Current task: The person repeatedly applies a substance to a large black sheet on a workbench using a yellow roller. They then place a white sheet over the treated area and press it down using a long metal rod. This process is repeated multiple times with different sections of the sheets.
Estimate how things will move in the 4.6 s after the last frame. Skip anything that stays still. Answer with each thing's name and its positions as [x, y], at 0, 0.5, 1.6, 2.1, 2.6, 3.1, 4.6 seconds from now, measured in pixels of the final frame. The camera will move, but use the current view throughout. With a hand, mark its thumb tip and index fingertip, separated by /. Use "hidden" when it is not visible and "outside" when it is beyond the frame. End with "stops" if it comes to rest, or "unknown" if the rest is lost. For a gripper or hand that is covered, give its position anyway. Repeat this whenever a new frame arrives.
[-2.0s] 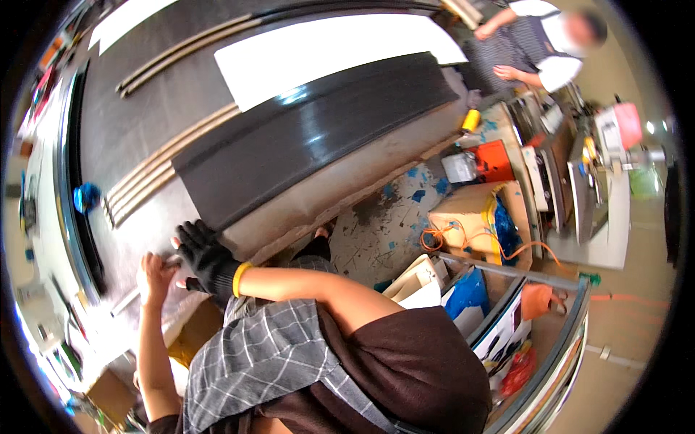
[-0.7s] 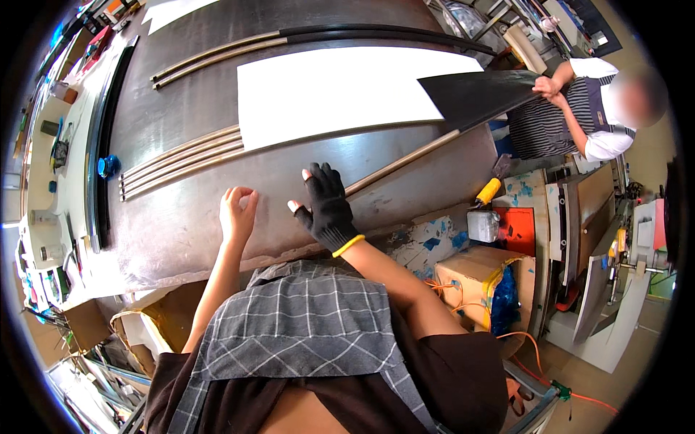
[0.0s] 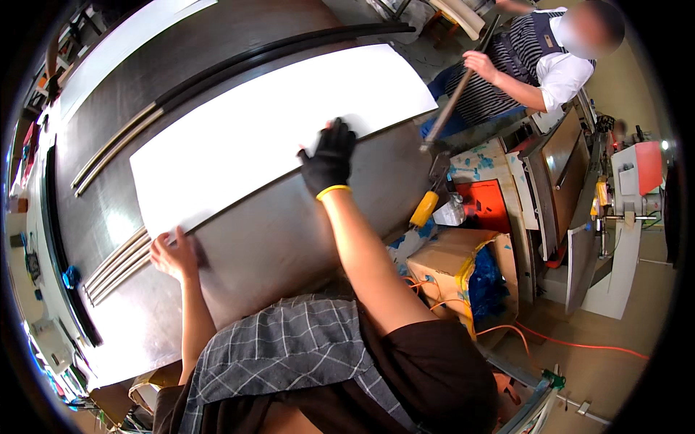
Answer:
yellow-handled roller tool: [430, 197] [430, 197] [430, 197] [430, 197] [430, 197] hidden [407, 274]
long metal rod: [122, 280] [121, 282] [135, 294] [139, 318] [139, 315] [130, 337] [136, 329]
long white backing sheet: [277, 128] [302, 115] [196, 208] [154, 275] [160, 278] [405, 185] [119, 425]
left hand: [178, 230]/[166, 237] [165, 242]/[146, 255] [163, 283]/[150, 278] [161, 312]/[149, 308] [161, 312]/[149, 309] [156, 330]/[137, 320] [144, 430]/outside
right hand: [301, 147]/[333, 120] [430, 106]/[430, 114] [210, 252]/[217, 214] [172, 298]/[172, 293] [165, 296]/[170, 291] [482, 204]/[488, 199] [355, 218]/[363, 200]

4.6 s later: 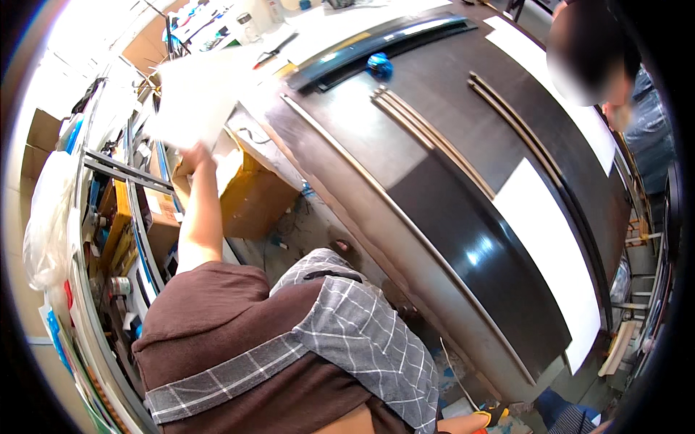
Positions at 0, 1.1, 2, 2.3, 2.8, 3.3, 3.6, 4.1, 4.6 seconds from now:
yellow-handled roller tool: [489, 417] [480, 316] [464, 282] [523, 407] [421, 226] [519, 381] [413, 223] [529, 395] [452, 266]
long metal rod: [335, 146] [351, 152] [347, 152] [345, 148] [352, 149] [347, 152] [355, 152] [348, 152] [354, 155]
left hand: [194, 137]/[184, 136] [343, 151]/[347, 143] [336, 150]/[340, 140] [333, 146]/[339, 135] [342, 150]/[345, 139] [334, 151]/[338, 138] [344, 154]/[348, 140] [332, 150]/[338, 137] [334, 150]/[339, 137]
right hand: [505, 362]/[517, 363] [457, 322]/[467, 329] [434, 292]/[450, 291] [516, 408]/[515, 405] [393, 245]/[410, 240] [503, 388]/[500, 388] [389, 247]/[407, 242] [520, 402]/[515, 398] [418, 280]/[433, 274]

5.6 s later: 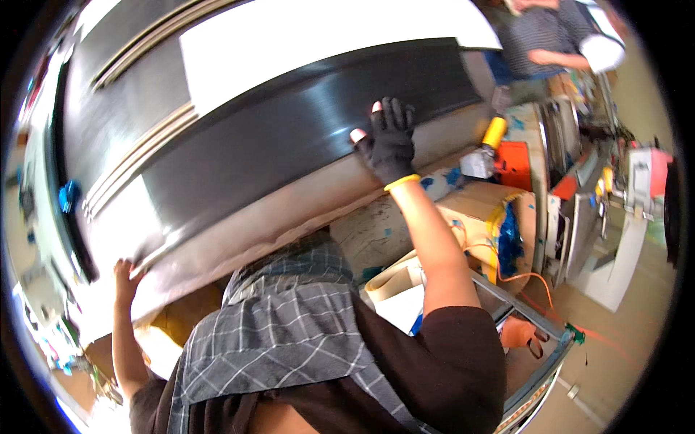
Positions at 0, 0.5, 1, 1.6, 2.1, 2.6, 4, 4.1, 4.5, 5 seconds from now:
long black sheet: [315, 119] [206, 187] [254, 160] [409, 12] [440, 45] [566, 16] [566, 16] [566, 16] hidden hidden
long metal rod: [141, 266] [129, 277] [101, 306] [194, 116] [278, 148] [423, 83] hidden hidden hidden hidden
long metal rod: [130, 171] [130, 171] [130, 171] [130, 171] [130, 171] [130, 171] [136, 181] [143, 191] [137, 204] [138, 228]
long white backing sheet: [326, 30] [326, 30] [326, 30] [326, 30] [326, 30] [326, 30] [364, 38] [351, 46] [330, 47] [281, 66]
left hand: [140, 274]/[130, 271] [150, 266]/[137, 261] [124, 289]/[108, 286] [189, 153]/[170, 146] [289, 157]/[276, 146] [233, 125]/[224, 120] [205, 149]/[179, 163] [221, 150]/[193, 165] [195, 183]/[174, 174] [200, 192]/[184, 189]
right hand: [353, 134]/[377, 105] [157, 270]/[149, 234] [332, 147]/[310, 143] [459, 31]/[427, 30] [477, 56]/[468, 59] [242, 104]/[263, 66] [492, 67]/[484, 67] [500, 73]/[492, 73] [434, 63]/[447, 44] [214, 202]/[199, 175]

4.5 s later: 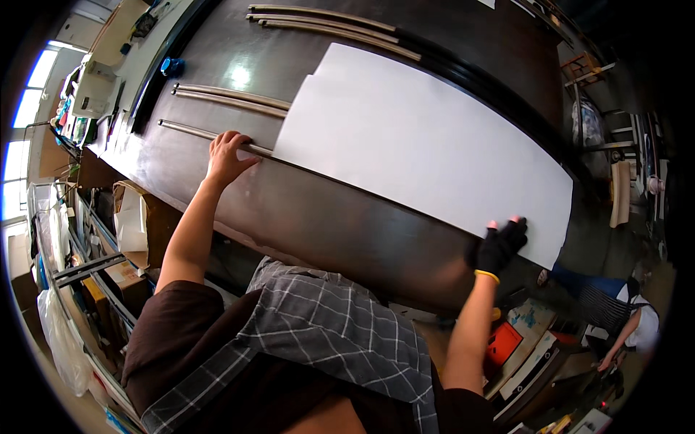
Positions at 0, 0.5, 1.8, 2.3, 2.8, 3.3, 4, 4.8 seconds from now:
yellow-handled roller tool: [495, 314] [495, 314] [495, 314] [495, 314] [495, 314] [466, 324] [199, 218] [222, 229]
long metal rod: [206, 135] [197, 149] [148, 174] [153, 178] [153, 178] [153, 178] [163, 178] [168, 175]
long white backing sheet: [424, 152] [263, 137] [458, 269] [500, 285] [439, 272] [73, 211] hidden hidden
left hand: [256, 158]/[248, 138] [254, 166]/[245, 154] [196, 194]/[191, 173] [383, 286]/[397, 273] [320, 196]/[323, 172] [90, 213]/[87, 219] [166, 173]/[163, 166] [163, 174]/[160, 165]
right hand: [495, 224]/[519, 218] [254, 184]/[259, 159] [496, 345]/[503, 349] [508, 315]/[507, 304] [469, 278]/[470, 268] [460, 313]/[459, 315] [211, 237]/[227, 225] [230, 252]/[244, 239]

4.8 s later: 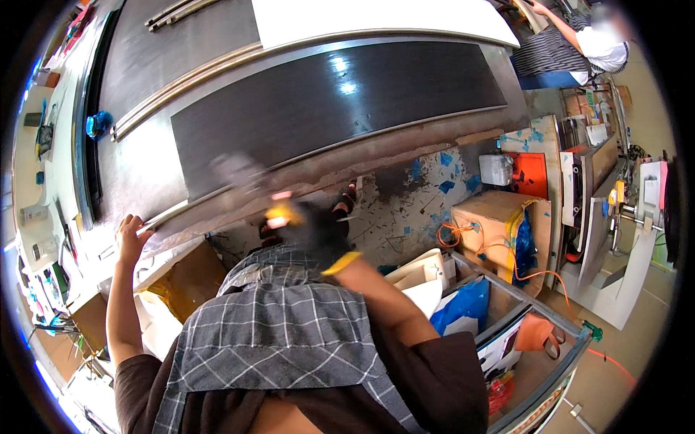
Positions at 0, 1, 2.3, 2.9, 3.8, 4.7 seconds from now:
yellow-handled roller tool: [258, 193] [210, 213] [517, 126] [305, 171] [517, 121] [517, 121]
long black sheet: [337, 98] [337, 98] [337, 98] [337, 98] [341, 105] [307, 120]
long metal rod: [155, 220] [154, 220] [157, 221] [162, 225] [155, 221] [128, 257]
left hand: [149, 235]/[140, 228] [150, 233]/[139, 226] [147, 243]/[134, 233] [148, 243]/[136, 233] [146, 243]/[136, 236] [146, 263]/[132, 254]
right hand: [281, 222]/[285, 197] [239, 233]/[240, 210] [512, 130]/[505, 135] [319, 202]/[324, 182] [427, 108]/[448, 90] [375, 134]/[354, 131]

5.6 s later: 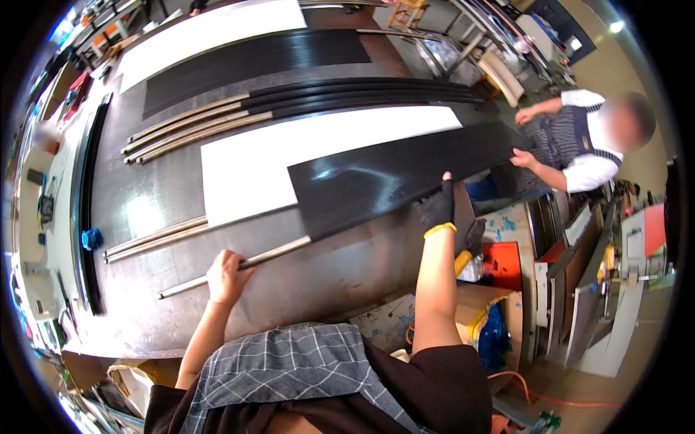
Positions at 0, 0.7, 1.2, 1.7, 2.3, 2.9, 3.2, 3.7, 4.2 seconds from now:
long black sheet: [402, 174] [466, 144] [466, 144] [466, 144] hidden hidden hidden hidden hidden
long metal rod: [248, 263] [393, 211] [393, 211] [393, 211] hidden hidden hidden hidden hidden
long metal rod: [157, 243] [157, 243] [157, 243] [151, 241] [147, 272] [142, 280] [158, 286] [153, 297] [148, 307]
long white backing sheet: [277, 157] [277, 157] [355, 158] [359, 153] [353, 181] [363, 192] [348, 204] [314, 211] [266, 233]
left hand: [252, 270]/[242, 262] [246, 220]/[239, 212] [222, 217]/[188, 216] [210, 222]/[185, 224] [206, 257]/[180, 257] [191, 270]/[173, 272] [207, 280]/[187, 281] [201, 294]/[181, 282] [205, 294]/[190, 288]
right hand: [450, 173]/[431, 166] [247, 207]/[267, 175] [405, 160]/[431, 151] [470, 151]/[467, 165] [477, 170]/[473, 185] [514, 168]/[501, 172] [493, 179]/[488, 184] [448, 192]/[463, 175] [215, 312]/[200, 282]

